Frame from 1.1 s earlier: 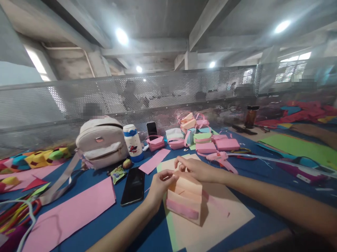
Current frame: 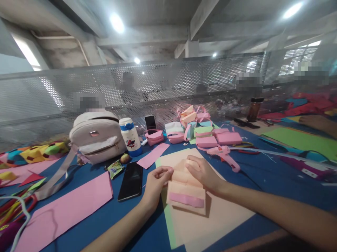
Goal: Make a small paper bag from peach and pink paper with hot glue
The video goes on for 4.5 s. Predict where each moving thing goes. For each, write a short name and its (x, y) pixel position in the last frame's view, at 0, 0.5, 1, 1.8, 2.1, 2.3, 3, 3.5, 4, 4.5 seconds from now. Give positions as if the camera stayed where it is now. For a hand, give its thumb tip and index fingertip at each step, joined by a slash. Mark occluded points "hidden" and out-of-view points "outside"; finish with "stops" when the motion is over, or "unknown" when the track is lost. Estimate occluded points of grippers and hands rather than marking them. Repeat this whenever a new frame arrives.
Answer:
peach paper bag with pink band: (187, 190) (187, 192) (188, 188) (177, 209) (180, 207) (180, 205) (183, 192) (181, 191) (181, 189) (180, 188)
narrow pink paper strip: hidden hidden hidden (202, 246) (197, 248) (194, 245) (197, 240) (194, 227) (191, 226) (188, 225)
left hand: (175, 169)/(173, 171) (176, 168)/(172, 174) (177, 170)/(174, 174) (180, 184)/(176, 186) (181, 183)/(181, 183) (178, 181)/(181, 183) (197, 218)/(196, 211) (189, 213)/(193, 213) (183, 205)/(187, 206) (185, 205)/(190, 202)
right hand: (186, 163)/(191, 169) (186, 166)/(191, 171) (186, 162)/(191, 168) (192, 192)/(200, 201) (182, 181)/(181, 180) (181, 185)/(178, 176) (182, 176)/(176, 176) (177, 178)/(176, 180) (178, 181)/(176, 182) (179, 175)/(175, 178)

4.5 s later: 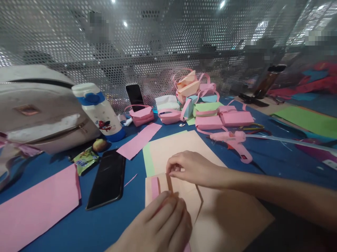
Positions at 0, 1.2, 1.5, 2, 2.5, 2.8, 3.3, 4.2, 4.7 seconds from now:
narrow pink paper strip: (187, 248) (173, 184) (171, 174) (179, 201) (191, 247) outside outside hidden hidden
pink hot glue gun: (234, 141) (234, 141) (234, 141) (234, 141) (234, 141) (234, 141) (234, 141) (196, 158) (188, 155)
right hand: (174, 171)/(169, 175) (179, 184)/(176, 183) (172, 170)/(170, 173) (175, 177)/(178, 181) (191, 191)/(189, 193) (239, 214)/(249, 226) (236, 148)/(235, 151) (202, 164)/(205, 175) (190, 161)/(198, 172)

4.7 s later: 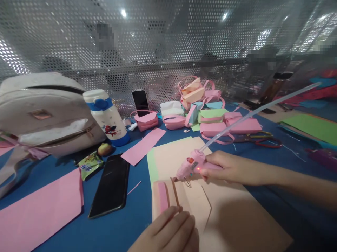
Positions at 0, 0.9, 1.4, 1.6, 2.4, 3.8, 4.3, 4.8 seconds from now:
left hand: (189, 235)/(197, 229) (192, 234)/(196, 228) (191, 237)/(196, 228) (192, 240)/(197, 229) (190, 241)/(197, 231) (191, 242)/(199, 231) (191, 244)/(198, 233) (191, 241)/(197, 231)
right hand: (197, 170)/(206, 182) (196, 164)/(200, 175) (197, 168)/(201, 175) (199, 170)/(201, 178) (199, 177)/(198, 183) (197, 166)/(210, 175) (198, 171)/(211, 180) (201, 181)/(199, 187)

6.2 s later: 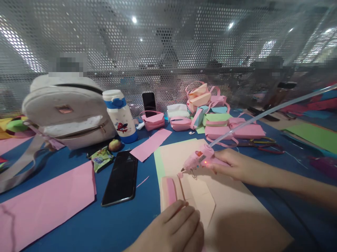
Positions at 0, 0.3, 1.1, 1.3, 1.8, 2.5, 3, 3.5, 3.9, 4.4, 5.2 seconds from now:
narrow pink paper strip: (181, 176) (180, 176) (180, 176) (180, 175) (182, 175) outside outside outside outside outside hidden
pink hot glue gun: (202, 157) (200, 156) (203, 153) (220, 154) (257, 143) (257, 151) (254, 153) (260, 154) stops
left hand: (198, 232)/(203, 223) (199, 233)/(203, 224) (200, 232)/(204, 223) (199, 233)/(204, 224) (199, 235)/(205, 225) (204, 243)/(205, 227) (202, 239)/(205, 227) (203, 241)/(205, 227) (203, 237)/(207, 227) (199, 238)/(206, 228) (201, 229)/(202, 221)
right hand: (203, 163)/(216, 173) (201, 162)/(214, 173) (205, 161)/(214, 173) (221, 160)/(236, 170) (257, 146)/(264, 157) (256, 157)/(253, 162) (254, 158)/(248, 159) (259, 162)/(254, 163) (275, 177)/(270, 163) (198, 172)/(186, 161) (191, 168)/(181, 166)

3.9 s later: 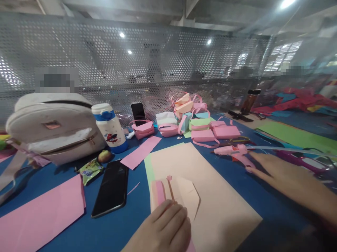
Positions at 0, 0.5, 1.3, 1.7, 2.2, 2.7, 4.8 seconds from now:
peach paper bag with pink band: (175, 195) (175, 196) (175, 192) (176, 193) (175, 193) (175, 193) (175, 207)
narrow pink paper strip: (191, 246) outside hidden hidden hidden hidden outside
left hand: (187, 229)/(191, 221) (186, 232)/(191, 222) (185, 222)/(189, 216) (183, 222)/(189, 218) (183, 223)/(189, 219) (183, 223)/(189, 218) (161, 239)/(144, 172)
right hand: (246, 169)/(244, 158) (182, 172)/(172, 164) (176, 169)/(168, 169) (177, 176)/(168, 172) (176, 178)/(168, 177) (176, 174)/(171, 182) (227, 222)/(213, 206)

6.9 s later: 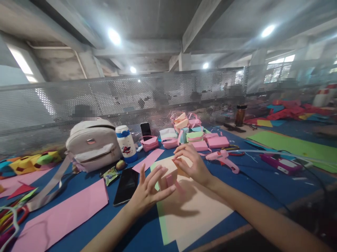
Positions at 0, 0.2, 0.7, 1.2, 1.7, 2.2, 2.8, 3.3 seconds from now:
left hand: (159, 182)/(176, 187) (160, 182)/(177, 189) (159, 183)/(178, 186) (162, 183)/(177, 184) (161, 183)/(176, 182) (160, 184)/(175, 182) (162, 183)/(172, 178) (165, 185)/(173, 182)

